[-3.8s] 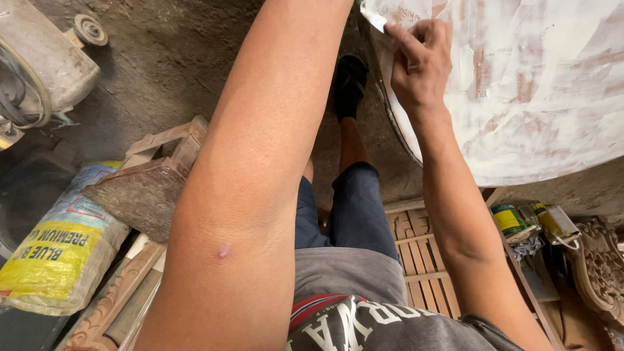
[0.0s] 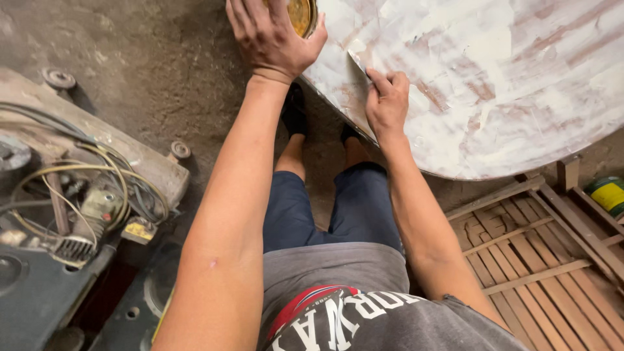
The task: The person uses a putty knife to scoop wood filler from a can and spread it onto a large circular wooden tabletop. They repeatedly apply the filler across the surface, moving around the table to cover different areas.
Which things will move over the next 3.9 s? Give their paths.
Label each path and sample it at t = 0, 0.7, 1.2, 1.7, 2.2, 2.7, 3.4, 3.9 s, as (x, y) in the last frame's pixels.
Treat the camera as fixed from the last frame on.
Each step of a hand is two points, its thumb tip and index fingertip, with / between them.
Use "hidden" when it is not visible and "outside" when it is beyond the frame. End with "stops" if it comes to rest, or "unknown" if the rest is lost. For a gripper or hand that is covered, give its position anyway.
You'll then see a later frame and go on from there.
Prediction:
narrow metal putty knife: (362, 66) (349, 83) (365, 122) (414, 145) (463, 141) (462, 145) (460, 151) (519, 161)
yellow and green wood filler can: hidden (297, 5) (296, 9) (308, 20) (421, 111) (419, 114) (419, 114) (422, 109)
round golden can lid: hidden (287, 8) (290, 14) (306, 35) (436, 131) (339, 166) (404, 158) (431, 130)
right hand: (377, 83)/(371, 65) (352, 100)/(348, 85) (370, 129)/(368, 117) (417, 156)/(418, 145) (464, 165)/(469, 150) (458, 155)/(456, 142) (478, 162)/(475, 157) (528, 185)/(525, 175)

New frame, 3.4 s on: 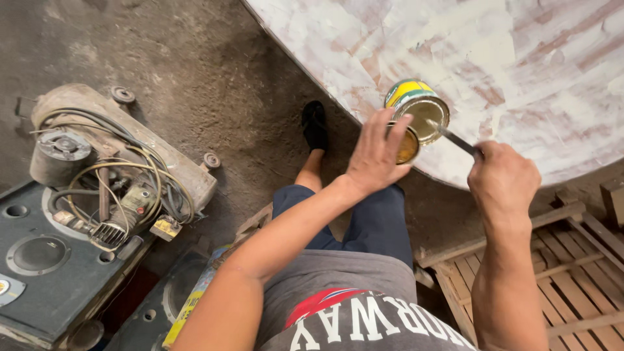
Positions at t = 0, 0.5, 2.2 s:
narrow metal putty knife: (458, 142) (525, 158) (351, 2)
round golden can lid: (399, 143) (430, 124) hidden
left hand: (408, 160)/(406, 114) (434, 149)/(465, 104) unknown
right hand: (476, 152)/(474, 148) (536, 182)/(533, 173) (348, 26)/(352, 3)

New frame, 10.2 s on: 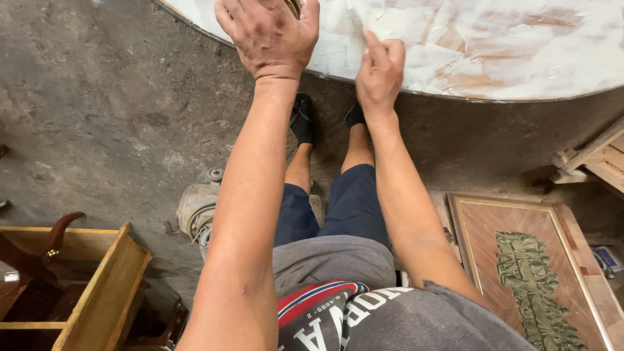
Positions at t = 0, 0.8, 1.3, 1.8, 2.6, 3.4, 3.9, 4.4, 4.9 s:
narrow metal putty knife: (361, 29) (385, 28) (418, 22) (384, 68) outside outside outside outside outside
round golden can lid: hidden (287, 2) (278, 2) outside (275, 12) outside outside outside outside
right hand: (377, 51)/(377, 26) (399, 50)/(398, 28) (420, 39)/(421, 19) (395, 81)/(390, 65) (446, 15)/outside outside outside outside outside

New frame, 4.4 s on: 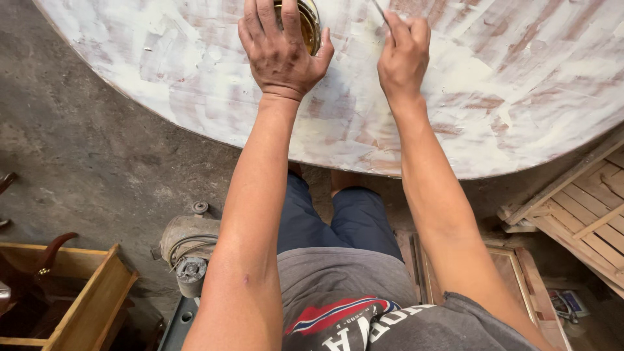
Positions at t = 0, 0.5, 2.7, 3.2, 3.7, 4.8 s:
narrow metal putty knife: (383, 15) outside hidden hidden hidden (457, 49)
right hand: (389, 33)/(385, 12) (378, 22)/(373, 1) unknown

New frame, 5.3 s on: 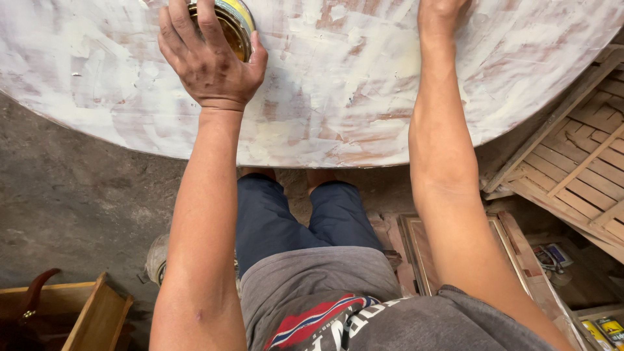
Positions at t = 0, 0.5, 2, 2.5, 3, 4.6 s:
yellow and green wood filler can: (227, 25) (227, 22) (190, 341) (230, 339) (449, 338) (527, 137)
round golden can lid: (219, 36) (218, 33) outside outside (431, 343) (522, 146)
left hand: (243, 41)/outside (247, 37)/outside outside/(142, 340) (240, 347)/(186, 345) (439, 345)/(443, 333) (534, 140)/(511, 142)

